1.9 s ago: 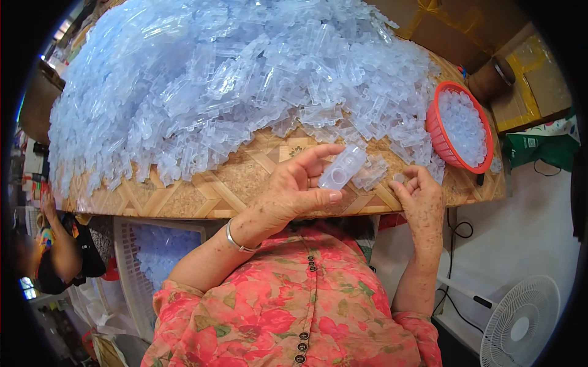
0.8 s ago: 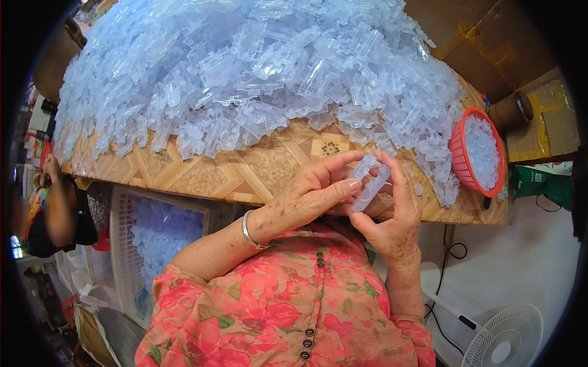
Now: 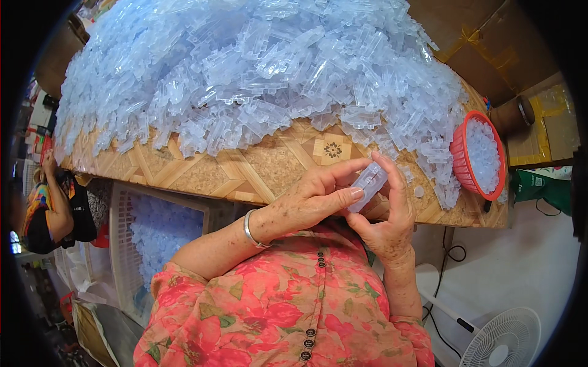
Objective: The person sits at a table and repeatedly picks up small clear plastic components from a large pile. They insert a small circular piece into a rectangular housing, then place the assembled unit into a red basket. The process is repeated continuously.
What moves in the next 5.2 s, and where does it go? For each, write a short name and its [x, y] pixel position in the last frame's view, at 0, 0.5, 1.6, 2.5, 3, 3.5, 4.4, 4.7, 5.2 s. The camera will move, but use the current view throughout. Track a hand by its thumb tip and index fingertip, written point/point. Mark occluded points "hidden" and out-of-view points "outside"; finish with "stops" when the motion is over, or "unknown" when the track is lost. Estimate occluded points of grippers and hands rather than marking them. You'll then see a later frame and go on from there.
clear plastic housing with round hole: [367, 186] [369, 183] [365, 180] [368, 179] [363, 178] [362, 183] [337, 180] stops
left hand: [360, 191]/[375, 161] [359, 206]/[372, 160] [357, 207]/[365, 153] [351, 186]/[370, 160] [347, 187]/[365, 161] [353, 209]/[367, 162] [324, 189]/[331, 168] [329, 194]/[334, 163] [330, 190]/[334, 167]
right hand: [352, 210]/[379, 158] [341, 206]/[384, 158] [335, 202]/[383, 155] [338, 201]/[388, 153] [337, 198]/[381, 152] [334, 199]/[384, 153] [395, 192]/[411, 172] [416, 196]/[423, 186] [338, 188]/[341, 169]

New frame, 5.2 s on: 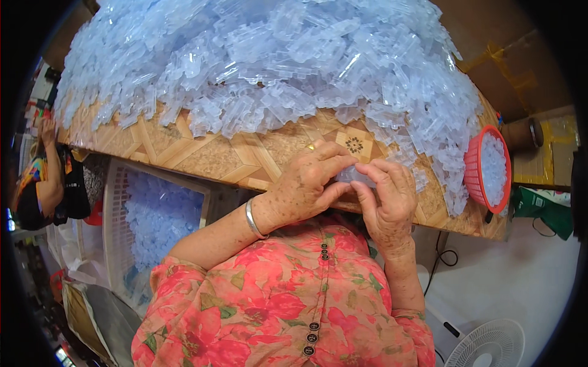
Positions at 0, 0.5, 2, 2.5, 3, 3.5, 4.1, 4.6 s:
clear plastic housing with round hole: [355, 175] [349, 175] [340, 186] [229, 202] hidden hidden hidden hidden
clear plastic housing half: [413, 183] [413, 183] [413, 183] [413, 183] [413, 183] [420, 180] [410, 172] [411, 152]
left hand: [347, 186]/[354, 162] [344, 185]/[355, 167] [336, 189]/[349, 173] [222, 210]/[229, 191] [271, 200]/[281, 169] [400, 194]/[413, 161] [417, 180]/[424, 166] [403, 129]/[420, 141]
right hand: [356, 184]/[363, 166] [356, 181]/[360, 169] [337, 187]/[346, 182] [373, 198]/[388, 184] [391, 191]/[424, 172] [398, 190]/[433, 170] [421, 175]/[450, 138] [450, 69]/[452, 62]

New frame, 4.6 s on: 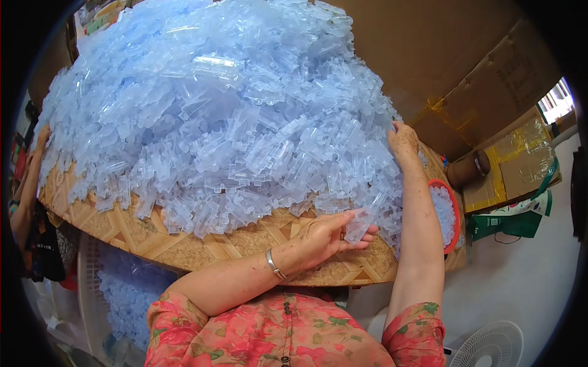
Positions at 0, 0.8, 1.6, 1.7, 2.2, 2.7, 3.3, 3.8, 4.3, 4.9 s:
clear plastic housing half: hidden [369, 215] [392, 217] [389, 217] [371, 250] [358, 255] stops
clear plastic housing half: hidden hidden hidden hidden hidden hidden hidden [407, 139] [415, 161] [377, 220]
left hand: [348, 209]/[366, 213] [346, 207]/[361, 200] [350, 212]/[368, 217] [349, 211]/[366, 216] [345, 209]/[362, 217] [346, 210]/[363, 219] [345, 211]/[361, 220] [346, 213]/[362, 221] [345, 203]/[362, 205] [346, 207]/[362, 202]
right hand: [392, 131]/[394, 122] [361, 226]/[377, 205] [409, 221]/[387, 208] [405, 220]/[384, 213] [384, 241]/[377, 235] [395, 146]/[399, 136] [405, 122]/[403, 129] [407, 146]/[413, 149] [414, 157]/[411, 154] [366, 237]/[382, 206]

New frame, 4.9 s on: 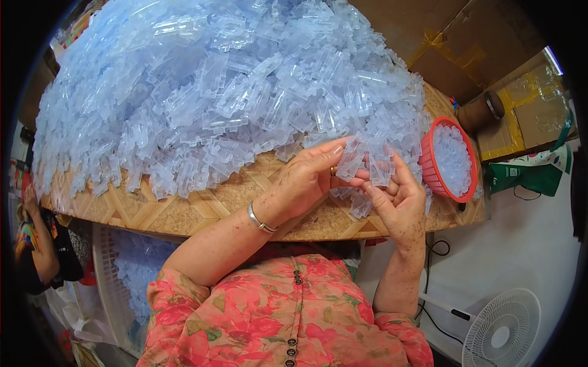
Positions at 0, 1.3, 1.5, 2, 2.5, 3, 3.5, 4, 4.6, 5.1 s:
clear plastic housing half: [351, 160] [356, 168] [359, 172] [362, 172] [367, 173] [370, 182] [371, 199] [330, 218] [331, 217] [307, 216]
clear plastic housing half: [379, 161] [382, 175] [370, 175] [368, 175] [367, 173] [370, 182] [371, 199] [330, 218] [331, 217] [307, 216]
left hand: [338, 145]/[360, 141] [345, 152]/[367, 153] [349, 160]/[367, 156] [354, 164]/[370, 148] [364, 190]/[374, 145] [365, 207]/[382, 153] [363, 225]/[379, 172] [319, 242]/[330, 193] [327, 244]/[331, 187] [295, 226]/[308, 200]
right hand: [367, 181]/[384, 145] [353, 197]/[393, 154] [345, 197]/[384, 153] [341, 199]/[381, 149] [341, 192]/[390, 150] [346, 203]/[394, 160] [344, 226]/[394, 176] [309, 246]/[347, 189] [313, 253]/[353, 191] [316, 226]/[322, 200]

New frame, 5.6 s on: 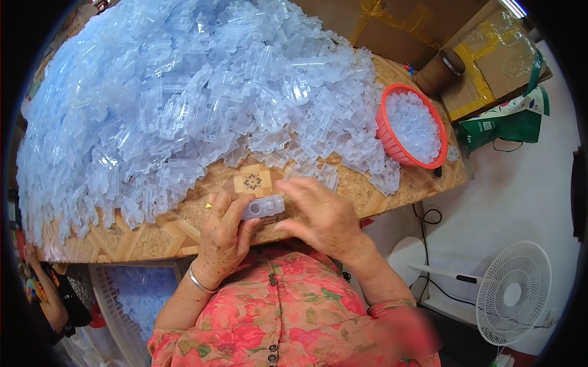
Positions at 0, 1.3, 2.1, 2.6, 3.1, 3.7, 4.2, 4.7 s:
clear plastic housing half: [264, 207] [263, 205] [265, 206] [263, 204] [257, 217] [255, 218] [256, 216] hidden
clear plastic housing half: [264, 207] [263, 205] [265, 206] [263, 204] [257, 217] [255, 218] [256, 216] hidden
left hand: [256, 218]/[252, 198] [258, 217]/[253, 196] [263, 218]/[256, 195] [261, 217]/[258, 196] [248, 230]/[245, 206] [244, 220]/[256, 201] [247, 223]/[254, 201] [147, 317]/[139, 307]
right hand: [284, 220]/[286, 190] [353, 201]/[351, 193] [273, 212]/[268, 197] [268, 212]/[265, 196] [264, 221]/[269, 198] [250, 216]/[260, 213] [246, 218]/[256, 211] [269, 237]/[266, 207]

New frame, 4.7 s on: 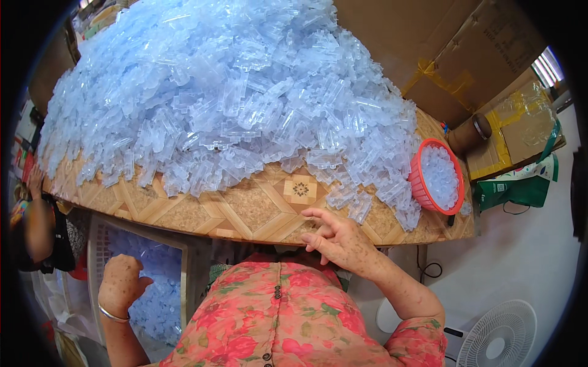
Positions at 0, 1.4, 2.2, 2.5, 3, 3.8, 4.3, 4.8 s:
clear plastic housing half: [360, 207] [360, 207] [360, 207] [360, 207] [359, 209] [346, 214] [344, 202] [341, 206]
clear plastic housing half: hidden hidden [342, 191] [318, 195] [325, 195] [334, 200] [331, 192] [336, 199]
left hand: [149, 282]/[144, 270] [333, 167]/[340, 158] [332, 195]/[337, 179] [315, 191]/[318, 185] [317, 189]/[328, 180] [338, 213]/[340, 189] [334, 204]/[334, 178] [320, 191]/[338, 182]
right hand: [305, 238]/[306, 214] [382, 143]/[381, 122] [348, 209]/[360, 193] [364, 215]/[378, 195] [353, 224]/[369, 198] [362, 208]/[350, 201] [324, 220]/[362, 183] [325, 219]/[357, 183]

